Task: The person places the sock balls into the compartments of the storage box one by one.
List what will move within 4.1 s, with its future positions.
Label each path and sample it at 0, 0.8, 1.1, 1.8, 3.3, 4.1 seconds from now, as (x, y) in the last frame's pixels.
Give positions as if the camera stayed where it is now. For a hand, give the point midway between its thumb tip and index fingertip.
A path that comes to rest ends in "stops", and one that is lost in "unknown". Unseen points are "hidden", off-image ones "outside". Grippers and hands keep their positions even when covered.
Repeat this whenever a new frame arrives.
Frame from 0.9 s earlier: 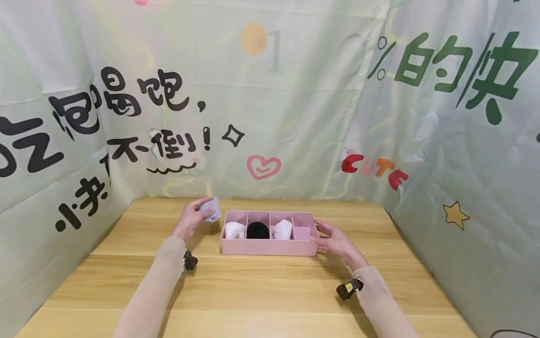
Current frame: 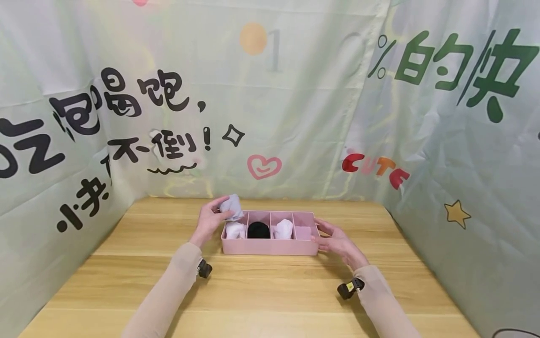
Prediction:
light blue-gray sock ball: (232, 207) (251, 215) (263, 212) (283, 218) (299, 222) (303, 230)
left hand: (235, 206) (256, 211) (266, 210) (286, 216) (303, 220) (307, 223)

